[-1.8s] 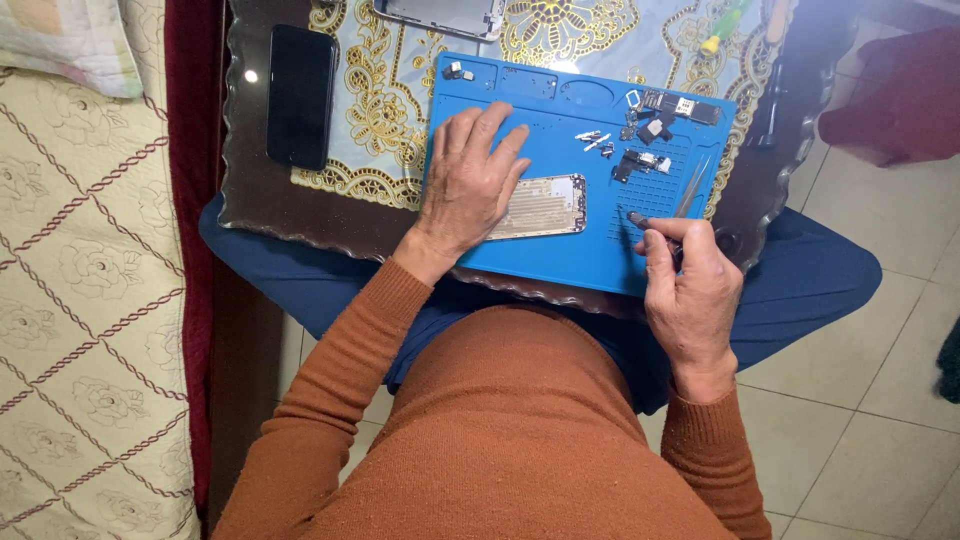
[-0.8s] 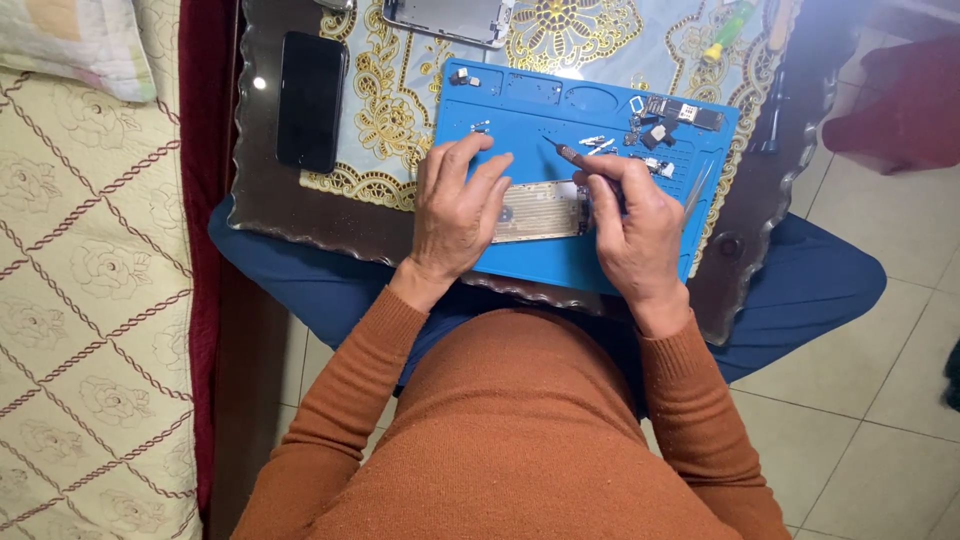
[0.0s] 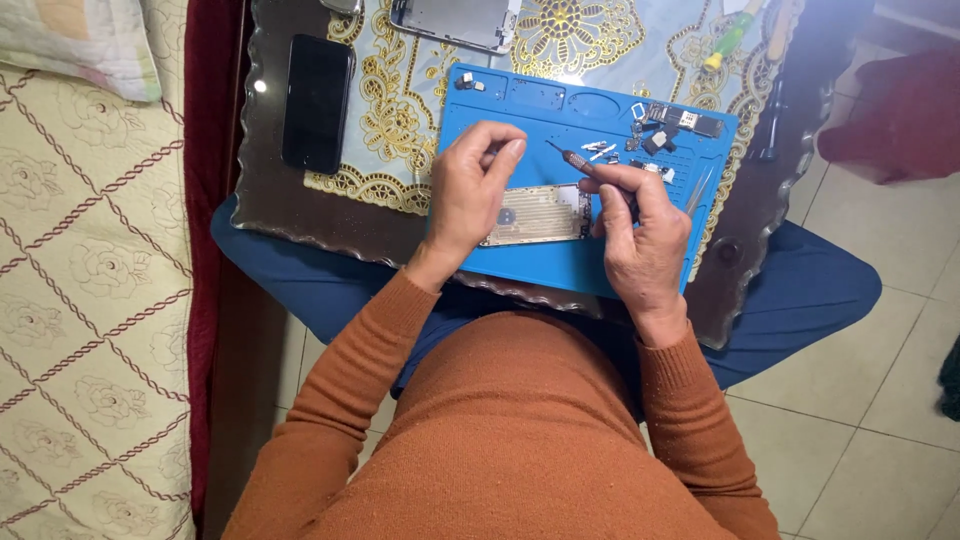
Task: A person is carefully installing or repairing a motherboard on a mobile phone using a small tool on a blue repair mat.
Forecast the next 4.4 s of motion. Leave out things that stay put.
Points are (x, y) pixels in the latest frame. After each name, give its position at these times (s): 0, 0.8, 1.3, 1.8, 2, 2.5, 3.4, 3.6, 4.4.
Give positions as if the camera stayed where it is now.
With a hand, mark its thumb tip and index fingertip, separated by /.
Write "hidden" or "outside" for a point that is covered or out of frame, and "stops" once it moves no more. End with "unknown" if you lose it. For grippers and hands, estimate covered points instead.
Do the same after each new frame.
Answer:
small precision screwdriver: (595, 174) (619, 167) (616, 174) (615, 174) (615, 174) (614, 176) (604, 173) (608, 175) (616, 180)
left hand: (519, 145)/(526, 139) (559, 134)/(562, 139) (542, 135)/(549, 131) (533, 138)/(540, 133) (536, 138)/(547, 134) (539, 140)/(544, 133) (533, 140)/(538, 138) (532, 134)/(541, 137) (549, 142)/(556, 147)
right hand: (607, 183)/(595, 166) (633, 174)/(623, 160) (624, 182)/(615, 168) (624, 181)/(613, 167) (625, 184)/(614, 169) (625, 184)/(612, 170) (619, 182)/(608, 167) (630, 185)/(618, 170) (639, 189)/(627, 174)

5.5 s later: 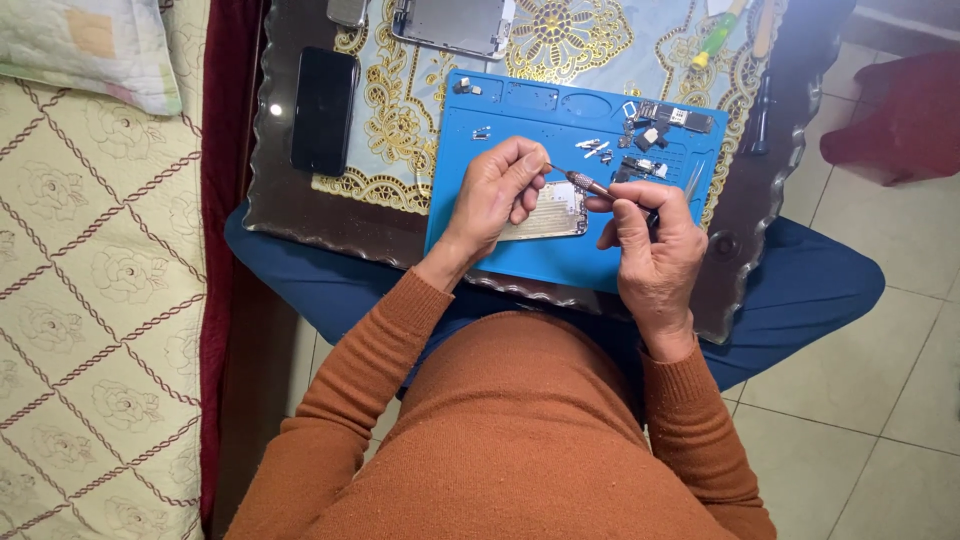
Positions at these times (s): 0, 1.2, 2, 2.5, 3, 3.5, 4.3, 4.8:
small precision screwdriver: (602, 192) (607, 191) (576, 187) (573, 186) (572, 186) (565, 183) stops
left hand: (538, 149)/(546, 164) (496, 249)/(487, 189) (522, 231)/(519, 188) stops
right hand: (617, 198)/(609, 190) (618, 192)/(612, 189) (568, 189)/(569, 190) (560, 188)/(563, 189) (560, 187)/(563, 188) (555, 187)/(561, 184) (549, 173)/(553, 175) (556, 176)/(557, 177)

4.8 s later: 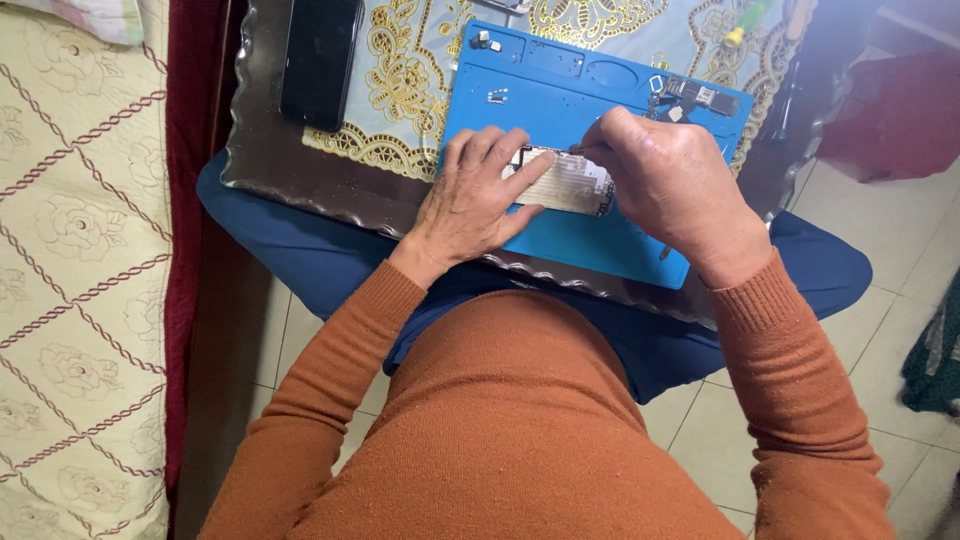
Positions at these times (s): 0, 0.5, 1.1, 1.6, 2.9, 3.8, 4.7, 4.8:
small precision screwdriver: (595, 152) (601, 154) (635, 147) (632, 140) (671, 181) (633, 223) stops
metal tweezers: (721, 160) (721, 160) (721, 160) (721, 160) (721, 160) (721, 160) (716, 235) (718, 233)
left hand: (543, 201)/(552, 152) (547, 202)/(546, 155) (551, 154)/(547, 131) (558, 133)/(550, 136) (591, 159)/(590, 156) (541, 181)/(538, 172) (545, 196)/(538, 144) (543, 199)/(536, 144)
right hand: (596, 148)/(599, 149) (602, 157)/(605, 153) (650, 139)/(640, 142) (636, 139)/(632, 135) (674, 182)/(664, 180) (672, 221)/(706, 217) (691, 236)/(694, 221) (692, 233)/(693, 213)

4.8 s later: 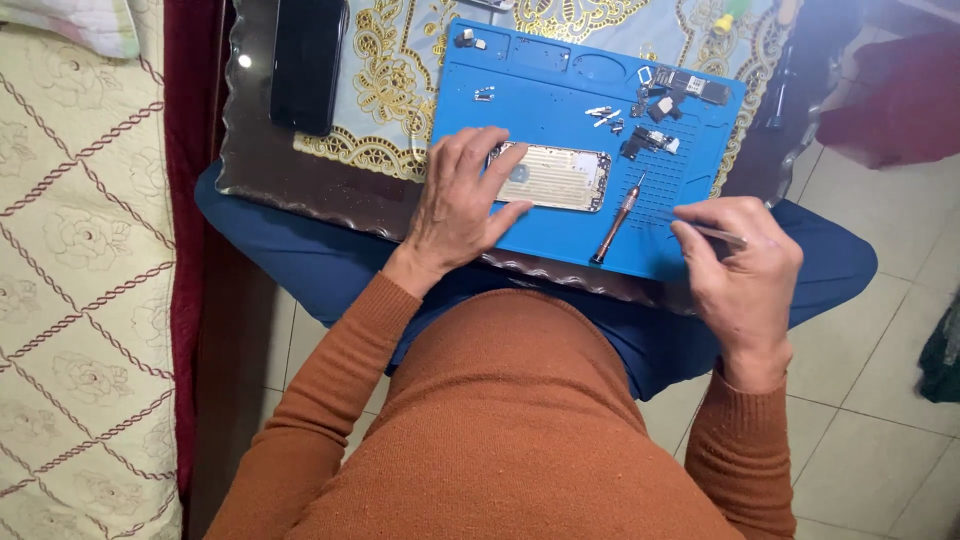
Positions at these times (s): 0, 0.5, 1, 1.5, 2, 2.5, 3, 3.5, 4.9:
metal tweezers: (708, 231) (604, 179) (614, 180) (602, 171) (603, 172) (601, 157) stops
left hand: (533, 199)/(523, 144) (548, 185)/(537, 161) (537, 180)/(528, 162) (537, 181)/(535, 164) stops
right hand: (681, 231)/(681, 211) (586, 176)/(583, 169) (598, 176)/(597, 169) (587, 169)/(580, 164) (586, 171)/(580, 169) (594, 157)/(588, 154) stops

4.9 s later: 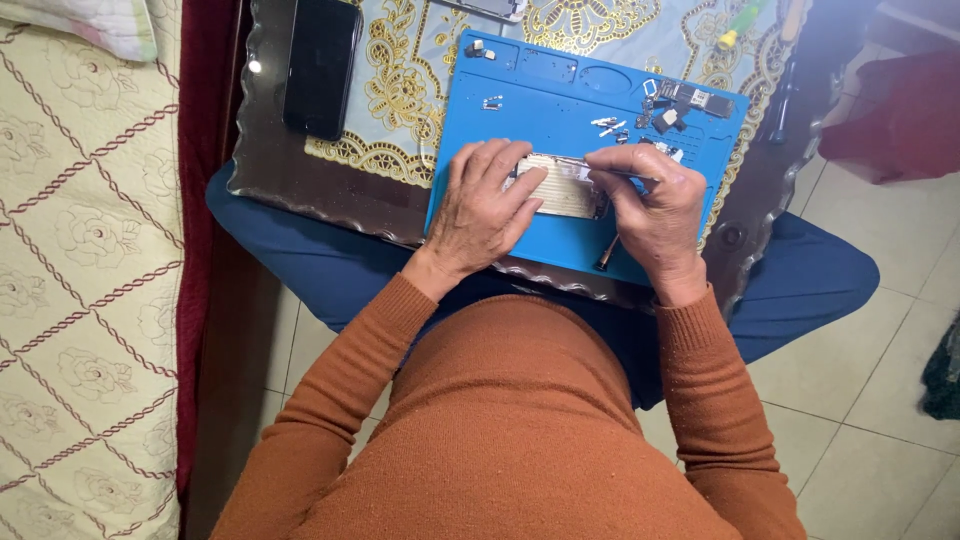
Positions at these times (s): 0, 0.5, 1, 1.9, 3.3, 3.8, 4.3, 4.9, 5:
small precision screwdriver: (619, 234) (619, 234) (619, 234) (623, 233) (590, 144) (619, 142) (645, 144) (646, 136) (654, 130)
metal tweezers: (605, 168) (611, 173) (702, 245) (703, 185) stops
left hand: (542, 196)/(542, 170) (543, 196)/(543, 170) (541, 196)/(547, 167) (539, 199)/(547, 168) (507, 170)/(511, 155) (511, 136)/(516, 128) (553, 119)/(564, 119) (565, 122)/(568, 120) (559, 115)/(563, 118)
right hand: (597, 165)/(589, 162) (600, 172)/(597, 163) (707, 224)/(689, 202) (577, 277)/(591, 265) (596, 140)/(596, 140) (641, 133)/(631, 136) (669, 136)/(655, 135) stops

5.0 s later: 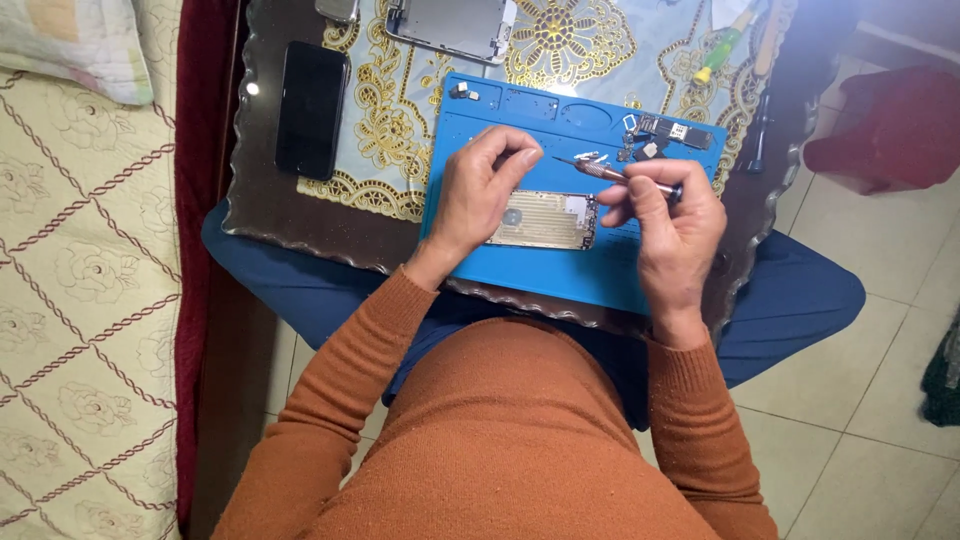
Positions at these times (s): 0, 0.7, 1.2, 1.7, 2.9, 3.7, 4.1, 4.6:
small precision screwdriver: (615, 177) (642, 194) (610, 219) (592, 219) (590, 247) (599, 174) stops
left hand: (537, 152)/(541, 154) (526, 153)/(529, 150) (491, 240)/(489, 223) stops
right hand: (635, 174)/(627, 171) (649, 201)/(648, 193) (614, 231)/(613, 216) (599, 233)/(592, 218) (595, 265)/(591, 248) (605, 181)/(597, 166) stops

